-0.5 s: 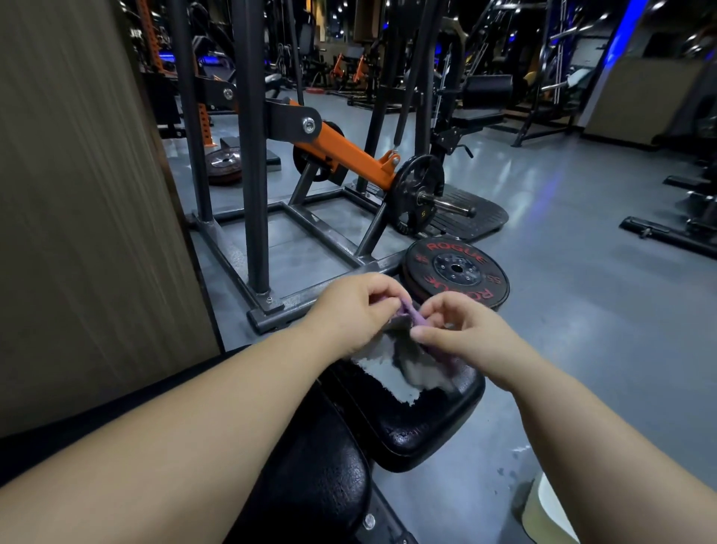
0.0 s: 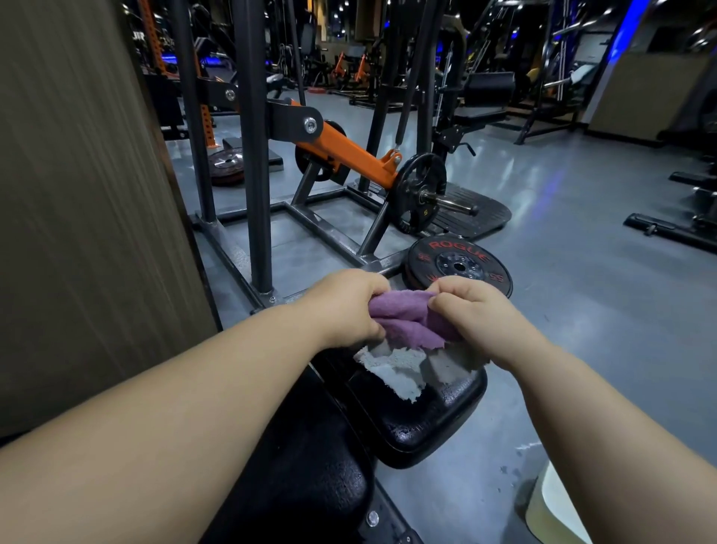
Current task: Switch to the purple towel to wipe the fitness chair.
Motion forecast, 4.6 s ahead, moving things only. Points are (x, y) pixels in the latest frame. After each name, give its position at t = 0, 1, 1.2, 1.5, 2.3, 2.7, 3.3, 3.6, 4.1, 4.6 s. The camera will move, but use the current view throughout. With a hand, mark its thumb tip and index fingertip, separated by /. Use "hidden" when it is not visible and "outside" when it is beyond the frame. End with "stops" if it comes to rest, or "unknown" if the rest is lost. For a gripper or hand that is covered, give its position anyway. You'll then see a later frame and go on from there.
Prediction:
purple towel: (412, 325) (401, 331) (403, 302) (408, 313) (398, 322) (395, 341) (398, 353) (404, 361) (460, 364) (654, 506)
light grey towel: (398, 368) (398, 368) (398, 368) (398, 368) (398, 368) (398, 368) (398, 368) (402, 357) (471, 334) outside
left hand: (386, 332)/(380, 312) (376, 274)/(376, 280) (334, 257)/(383, 285) (397, 299)/(369, 295) (363, 291)/(365, 263) (375, 312)/(373, 265) (390, 301)/(396, 278) (411, 328)/(384, 305) (449, 334)/(419, 335) (600, 490)/(596, 477)
right hand: (433, 302)/(433, 317) (418, 286)/(419, 296) (422, 273)/(410, 276) (420, 282)/(419, 282) (444, 310)/(437, 316) (427, 354)/(423, 340) (419, 366)/(427, 352) (415, 367)/(435, 337) (485, 366)/(480, 348) (667, 473)/(681, 475)

